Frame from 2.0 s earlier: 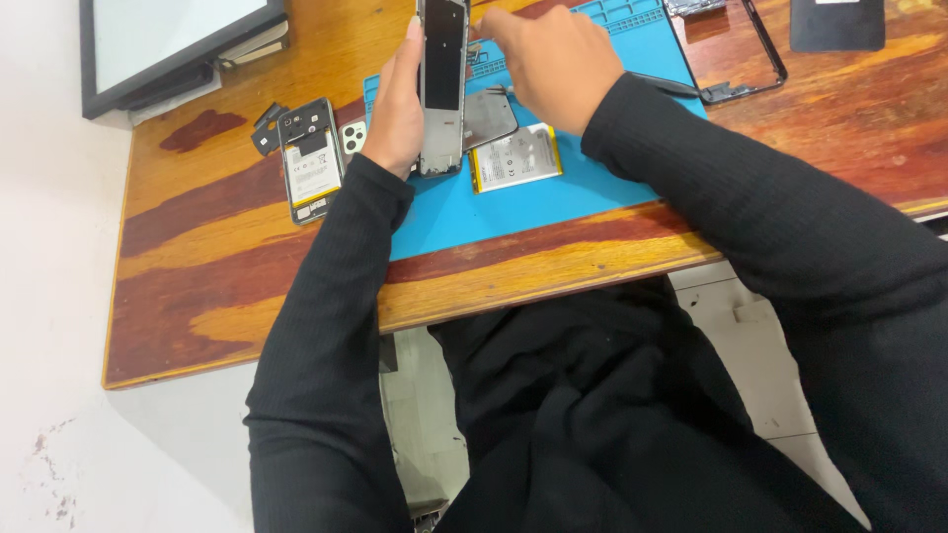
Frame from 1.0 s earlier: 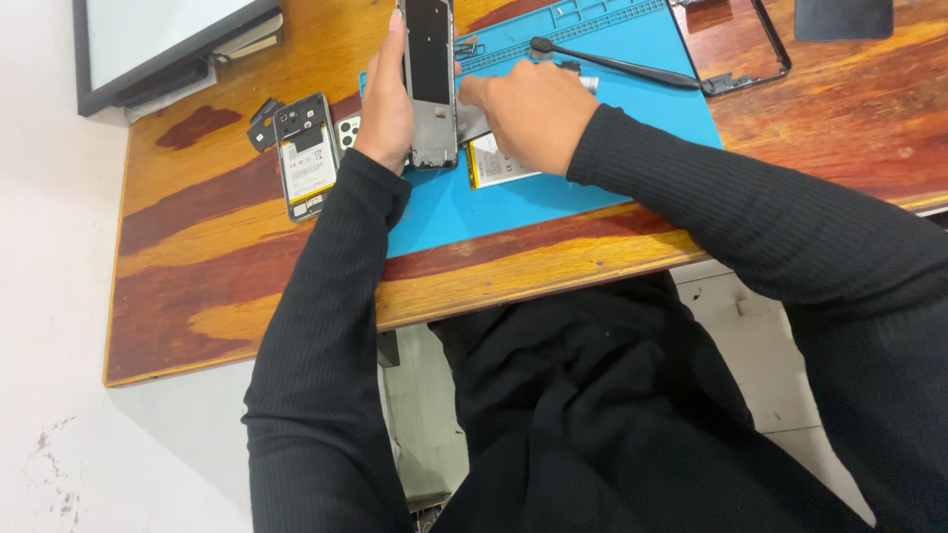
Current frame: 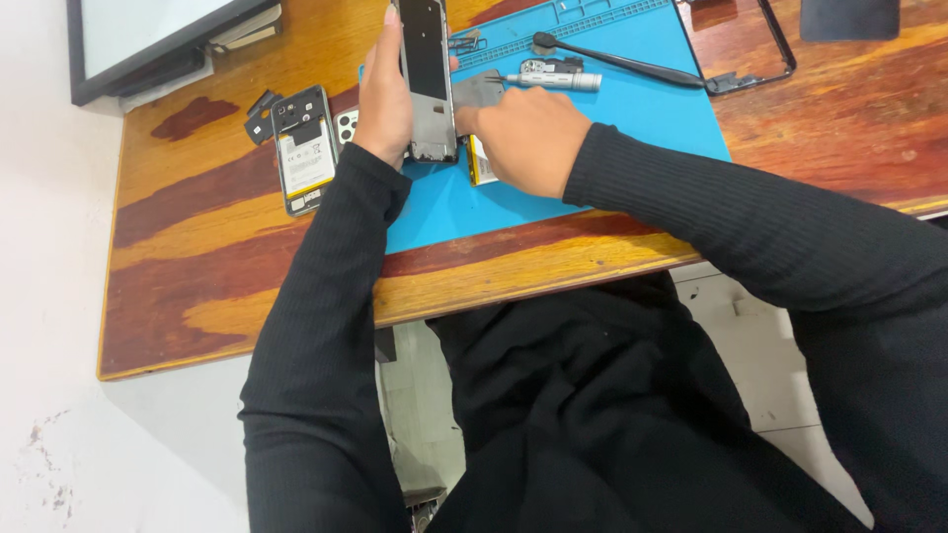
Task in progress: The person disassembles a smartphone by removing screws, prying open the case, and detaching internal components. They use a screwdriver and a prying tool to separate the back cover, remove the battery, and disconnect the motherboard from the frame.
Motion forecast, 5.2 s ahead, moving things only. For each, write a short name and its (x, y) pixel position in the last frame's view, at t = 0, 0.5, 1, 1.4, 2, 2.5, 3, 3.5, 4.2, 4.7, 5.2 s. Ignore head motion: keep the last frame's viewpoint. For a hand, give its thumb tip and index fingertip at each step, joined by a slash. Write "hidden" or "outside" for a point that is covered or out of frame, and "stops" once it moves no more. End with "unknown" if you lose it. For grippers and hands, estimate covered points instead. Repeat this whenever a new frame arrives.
gray phone midframe with screen: (428, 71) (430, 72) (428, 70) (428, 71) (440, 71) (447, 70) stops
left hand: (385, 16)/(441, 32) (388, 20)/(436, 29) (390, 19)/(434, 14) (389, 17)/(437, 17) (401, 17)/(468, 19) (413, 21)/(478, 26) (417, 25)/(480, 29) stops
right hand: (499, 142)/(467, 122) (499, 149)/(472, 135) (487, 153)/(467, 148) (483, 157)/(464, 154) (497, 144)/(482, 138) (500, 135)/(484, 131) (501, 130)/(488, 127) (502, 134)/(488, 128) (500, 145)/(484, 141) stops

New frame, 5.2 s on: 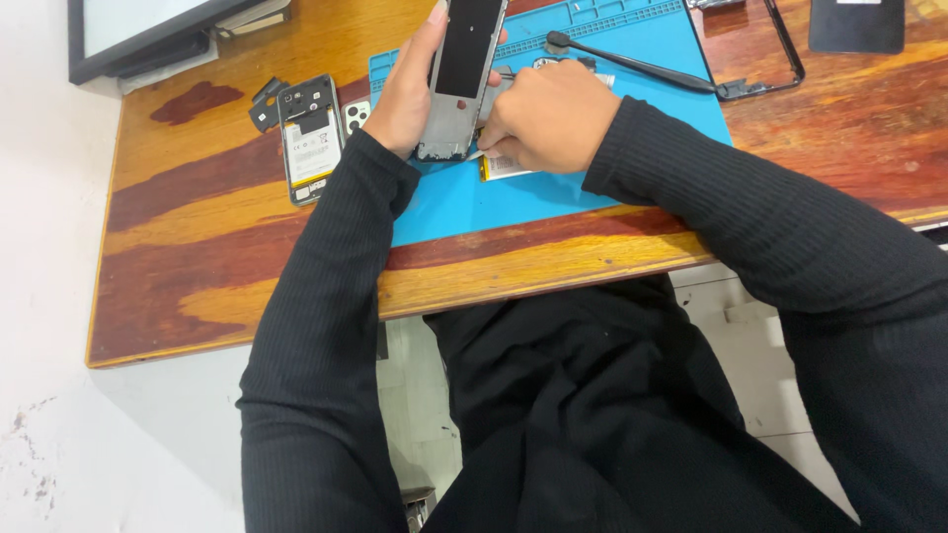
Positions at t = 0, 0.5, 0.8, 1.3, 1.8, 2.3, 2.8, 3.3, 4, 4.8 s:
gray phone midframe with screen: (459, 68) (452, 69) (446, 69) (444, 71) (441, 71) (444, 71) (451, 71) (447, 72) (431, 71) (433, 65)
small thin metal prying blade: (477, 154) (467, 157) (463, 158) (460, 159) (455, 166) (450, 172) hidden hidden hidden hidden
left hand: (432, 16)/(492, 25) (418, 13)/(482, 22) (408, 13)/(474, 15) (404, 16)/(472, 16) (399, 15)/(468, 16) (403, 16)/(473, 16) (416, 18)/(489, 22) (413, 18)/(485, 24) (386, 16)/(461, 23) (383, 7)/(461, 11)
right hand: (501, 149)/(488, 144) (491, 152)/(477, 150) (483, 153)/(467, 150) (476, 157)/(470, 148) (458, 161)/(468, 149) (467, 172)/(475, 156) (482, 159)/(494, 134) (480, 158)/(484, 139) (460, 158)/(458, 142) (453, 159)/(462, 139)

